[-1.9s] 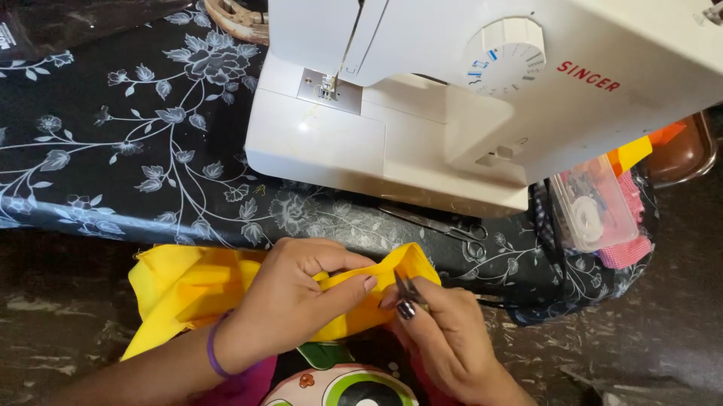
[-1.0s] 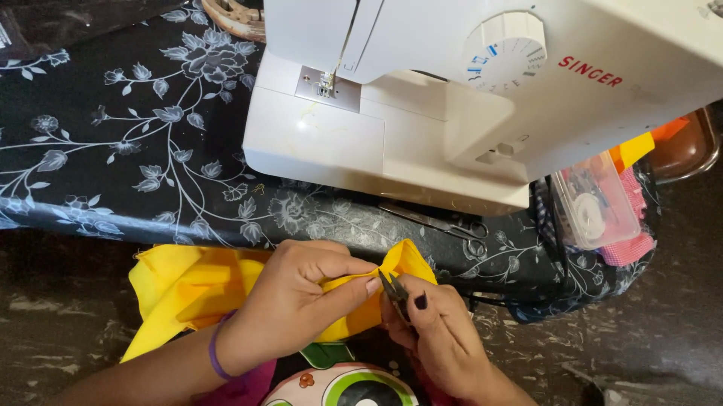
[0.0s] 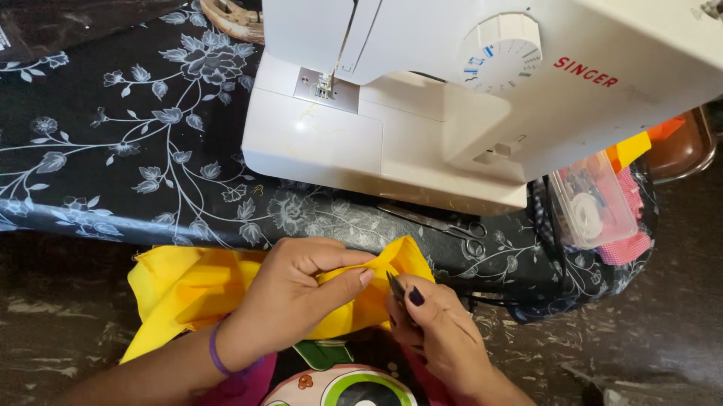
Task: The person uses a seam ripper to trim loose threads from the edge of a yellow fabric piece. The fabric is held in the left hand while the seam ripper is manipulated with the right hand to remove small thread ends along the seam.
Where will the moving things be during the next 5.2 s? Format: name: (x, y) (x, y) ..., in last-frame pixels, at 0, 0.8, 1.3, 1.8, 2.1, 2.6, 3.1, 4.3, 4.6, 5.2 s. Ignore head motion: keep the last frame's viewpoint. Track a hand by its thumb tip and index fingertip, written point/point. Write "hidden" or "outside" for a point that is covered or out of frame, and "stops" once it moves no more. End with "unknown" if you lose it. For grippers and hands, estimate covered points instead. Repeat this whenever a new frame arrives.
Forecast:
left hand: (369, 272)/(386, 262) (377, 280)/(396, 272) (370, 279)/(390, 266) (369, 278)/(391, 269) (375, 286)/(393, 283) (367, 278)/(389, 270) (369, 280)/(393, 270) (371, 286)/(387, 295) (368, 284)/(394, 273) (371, 281)/(398, 278)
right hand: (410, 291)/(408, 327) (418, 282)/(410, 315) (402, 289)/(398, 328) (402, 289)/(401, 326) (412, 283)/(407, 320) (397, 291)/(398, 328) (399, 290)/(400, 329) (425, 283)/(408, 317) (404, 295)/(408, 335) (400, 294)/(401, 332)

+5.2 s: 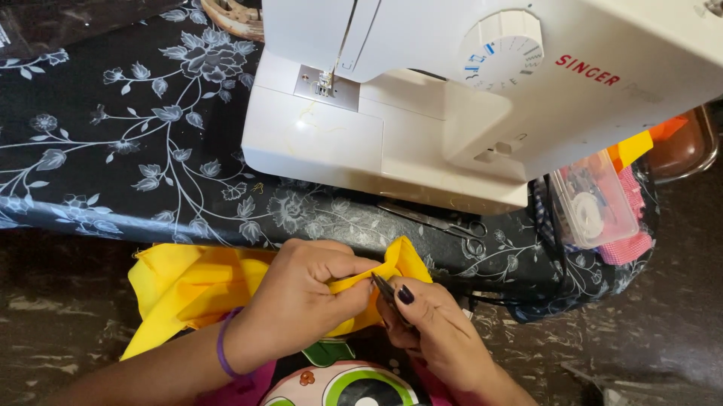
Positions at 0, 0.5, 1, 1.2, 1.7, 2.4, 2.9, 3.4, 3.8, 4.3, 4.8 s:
small metal thread snips: (391, 298) (409, 298) (388, 299) (393, 299) (389, 304) (393, 300) (441, 286) (402, 292) (416, 283) (403, 292) (403, 291)
left hand: (370, 279)/(396, 276) (372, 284)/(389, 274) (366, 283)/(391, 275) (366, 285)/(366, 303) (361, 287)/(387, 288) (368, 287)/(370, 302) (372, 304)/(350, 316) (375, 276)/(396, 261) (374, 278)/(399, 272) (374, 276)/(396, 260) (375, 276)/(397, 273)
right hand: (398, 292)/(399, 330) (416, 287)/(410, 325) (396, 293)/(393, 329) (402, 291)/(400, 331) (397, 299)/(398, 337) (402, 293)/(396, 333) (458, 280)/(430, 313) (410, 284)/(411, 324) (427, 275)/(409, 310) (411, 283)/(409, 326) (412, 283)/(406, 323)

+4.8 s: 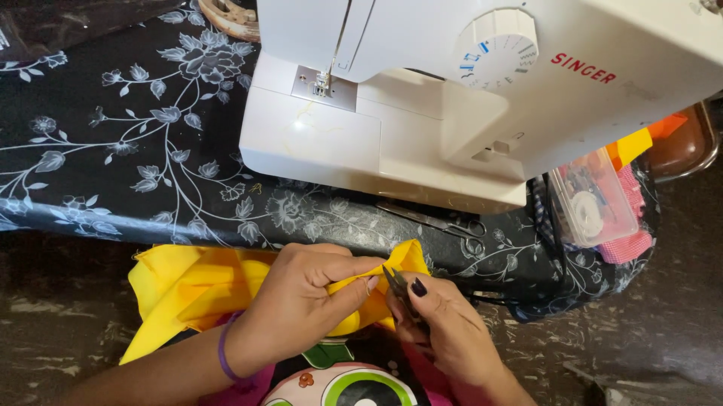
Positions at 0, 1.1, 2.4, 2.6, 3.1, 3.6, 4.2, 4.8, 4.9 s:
yellow fabric piece: (249, 286) (241, 284) (234, 277) stops
small metal thread snips: (401, 291) (420, 273) (416, 268) (421, 272) (380, 303) (424, 279) (437, 280) (438, 273) (436, 271)
left hand: (373, 276)/(396, 273) (373, 273)/(336, 298) (358, 261)/(373, 256) (356, 262)/(368, 254) (361, 266)/(371, 265) (350, 261)/(356, 264) (351, 259)/(357, 263) (346, 255)/(350, 264) (340, 251)/(332, 265)
right hand: (410, 283)/(405, 322) (402, 266)/(388, 271) (394, 256)/(382, 265) (404, 262)/(389, 251) (382, 263)/(377, 263) (404, 262)/(392, 253) (418, 266)/(416, 266) (418, 255)/(412, 243) (416, 257)/(409, 251)

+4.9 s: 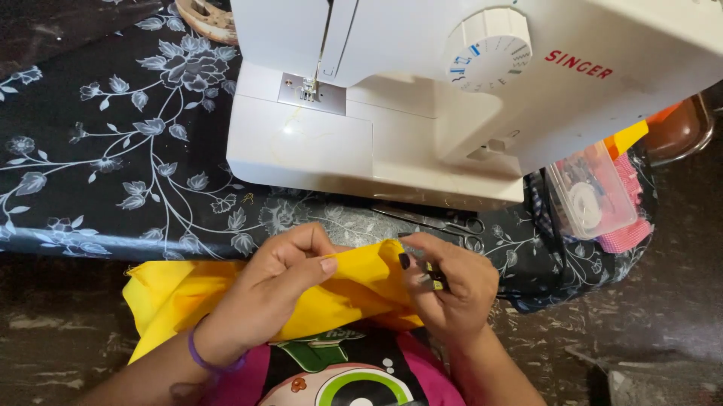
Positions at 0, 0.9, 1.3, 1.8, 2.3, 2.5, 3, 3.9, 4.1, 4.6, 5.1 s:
yellow fabric piece: (226, 295) (311, 293) (312, 294) (226, 298) (224, 301) (223, 302) (216, 305) (210, 302) (210, 301) (211, 299) (219, 299)
small metal thread snips: (435, 275) (434, 254) (426, 261) (419, 274) (390, 281) (388, 286) (420, 281) (383, 305) (380, 306) (380, 303) (387, 299)
left hand: (335, 260)/(328, 275) (323, 236)/(329, 246) (336, 246)/(353, 240) (346, 262)/(359, 257) (348, 267)/(360, 258) (349, 268)/(361, 258) (351, 284)/(341, 308) (348, 293)/(338, 285) (341, 309)/(336, 306) (344, 298)/(335, 302) (355, 303)/(339, 310)
right hand: (414, 262)/(406, 256) (413, 258)/(409, 271) (406, 261)/(405, 279) (415, 296)/(407, 268) (387, 303)/(394, 282) (381, 309)/(392, 285) (388, 310)/(406, 276) (371, 315)/(380, 351) (369, 317)/(379, 352) (368, 313)/(378, 346) (376, 310)/(382, 340)

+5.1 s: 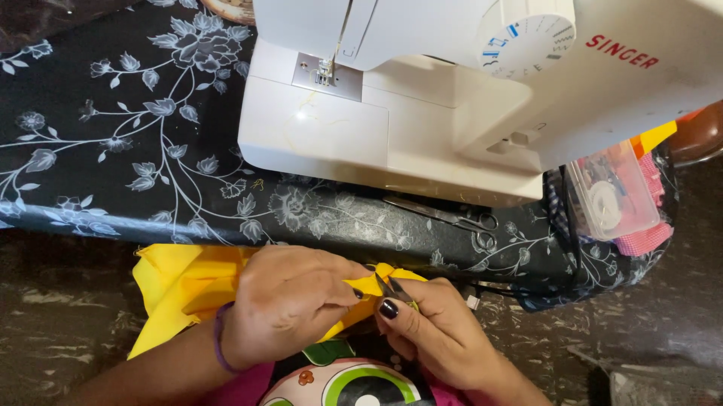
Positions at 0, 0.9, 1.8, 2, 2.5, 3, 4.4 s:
yellow fabric piece: (228, 286) (224, 288) (216, 294) (216, 295) (230, 293) stops
small metal thread snips: (399, 293) (417, 298) (395, 373) (391, 382) (370, 371) (392, 353) (410, 298)
left hand: (366, 296)/(349, 303) (360, 295)/(361, 312) (373, 305)/(366, 296) (375, 298)/(365, 294) (377, 304)/(384, 288) (370, 294)/(378, 264) (361, 275)/(370, 269)
right hand: (388, 304)/(391, 335) (392, 282)/(398, 280) (387, 326)/(400, 318) (381, 322)/(395, 325) (374, 327)/(382, 321) (363, 361)/(369, 322) (407, 302)/(401, 290)

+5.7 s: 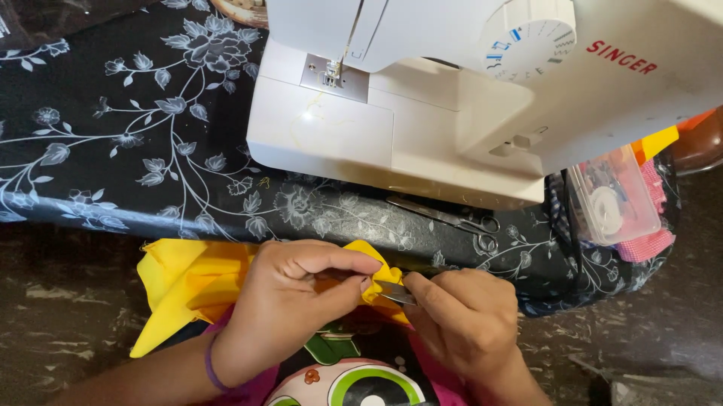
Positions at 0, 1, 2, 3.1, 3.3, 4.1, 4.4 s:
small metal thread snips: (401, 294) (402, 294) (404, 294) (428, 246) (425, 258) (416, 243) (410, 250)
left hand: (368, 276)/(380, 269) (368, 276)/(378, 268) (371, 280)/(379, 265) (369, 287)/(387, 226) (357, 261)/(381, 232) (381, 280)/(376, 280) (377, 293)/(375, 289)
right hand: (408, 294)/(406, 281) (416, 287)/(412, 280) (409, 288)/(409, 278) (395, 248)/(411, 217) (406, 252)/(398, 243) (395, 247)/(394, 263) (388, 262)/(394, 272)

